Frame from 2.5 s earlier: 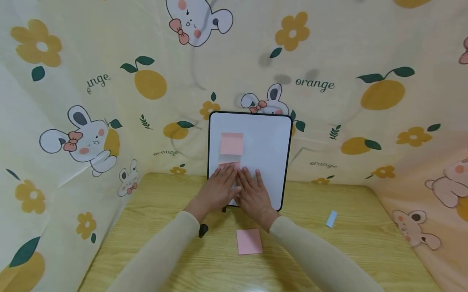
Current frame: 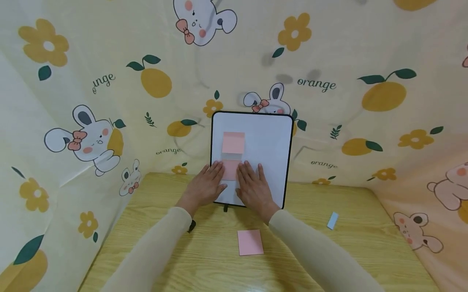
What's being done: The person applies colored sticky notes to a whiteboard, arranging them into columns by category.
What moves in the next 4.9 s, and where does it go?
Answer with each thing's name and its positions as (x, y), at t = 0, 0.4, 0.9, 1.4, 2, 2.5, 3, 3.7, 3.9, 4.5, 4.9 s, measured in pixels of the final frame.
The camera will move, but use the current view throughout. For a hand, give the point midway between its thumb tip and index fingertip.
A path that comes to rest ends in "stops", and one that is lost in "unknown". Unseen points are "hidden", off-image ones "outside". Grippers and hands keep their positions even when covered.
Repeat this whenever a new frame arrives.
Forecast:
pink square sticky note pad: (250, 243) (250, 243) (250, 243) (250, 243) (250, 243) (250, 238) (243, 229) (222, 225) stops
left hand: (229, 177) (233, 185) (234, 188) (237, 202) (256, 241) (259, 256) (247, 243) (225, 238) (224, 237) (225, 236) (232, 233)
right hand: (242, 179) (241, 189) (240, 197) (251, 205) (265, 235) (265, 248) (255, 241) (233, 237) (232, 237) (265, 226) (310, 218)

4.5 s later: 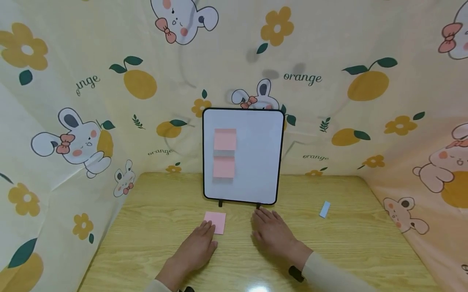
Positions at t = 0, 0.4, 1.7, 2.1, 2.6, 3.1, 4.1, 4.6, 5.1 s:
narrow blue sticky note pad: (325, 209) (325, 209) (299, 213) (273, 219) (255, 225) (254, 227) stops
left hand: (219, 234) (226, 230) stops
right hand: (258, 222) (303, 212) (297, 224) (274, 232) (257, 238) stops

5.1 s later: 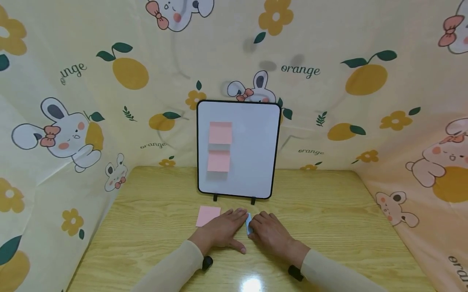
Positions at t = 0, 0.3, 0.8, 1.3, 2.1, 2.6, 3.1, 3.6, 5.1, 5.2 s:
blue sticky note strip: hidden hidden (249, 222) (250, 221) (250, 220) (249, 219) (249, 217) (250, 209) (259, 134) (259, 134)
right hand: (254, 231) (254, 231) (254, 230) (257, 228) (258, 223) (256, 221) (257, 214) (259, 204) (269, 137) (268, 136)

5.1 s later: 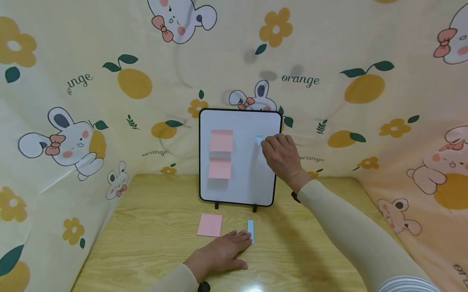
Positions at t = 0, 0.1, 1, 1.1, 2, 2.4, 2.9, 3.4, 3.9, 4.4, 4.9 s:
right hand: (270, 144) (270, 143) (267, 143) (267, 144) (260, 155) (260, 157) (259, 161) (259, 161) (260, 164) stops

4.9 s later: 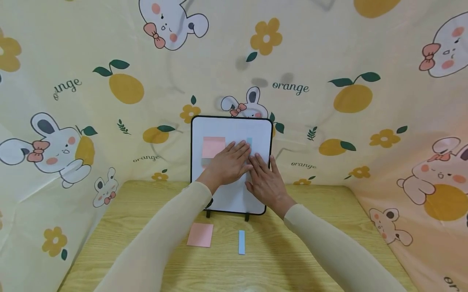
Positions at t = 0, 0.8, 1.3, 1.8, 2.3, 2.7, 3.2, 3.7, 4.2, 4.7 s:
left hand: (254, 158) (254, 170) (248, 191) (241, 218) (242, 238) (243, 242) (244, 243) (246, 245) unknown
right hand: (252, 172) (253, 179) (259, 191) (262, 215) (252, 237) (247, 241) (246, 246) (246, 249) (246, 249) (247, 245)

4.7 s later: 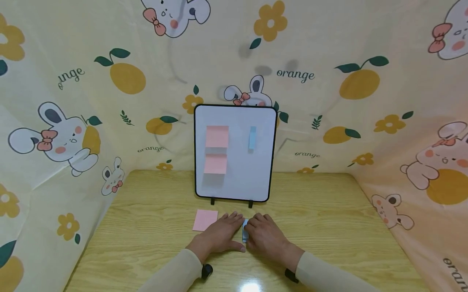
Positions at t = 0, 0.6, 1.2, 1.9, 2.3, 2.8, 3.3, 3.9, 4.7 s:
blue sticky note strip: (246, 225) (244, 225) (244, 224) (244, 224) (245, 222) (246, 220) (249, 205) (254, 169) (251, 162)
left hand: (249, 233) (250, 233) (250, 232) (246, 243) (250, 243) stops
right hand: (251, 233) (252, 229) (254, 227) (252, 227) (253, 226) (255, 218) (257, 205) (262, 173) (260, 166)

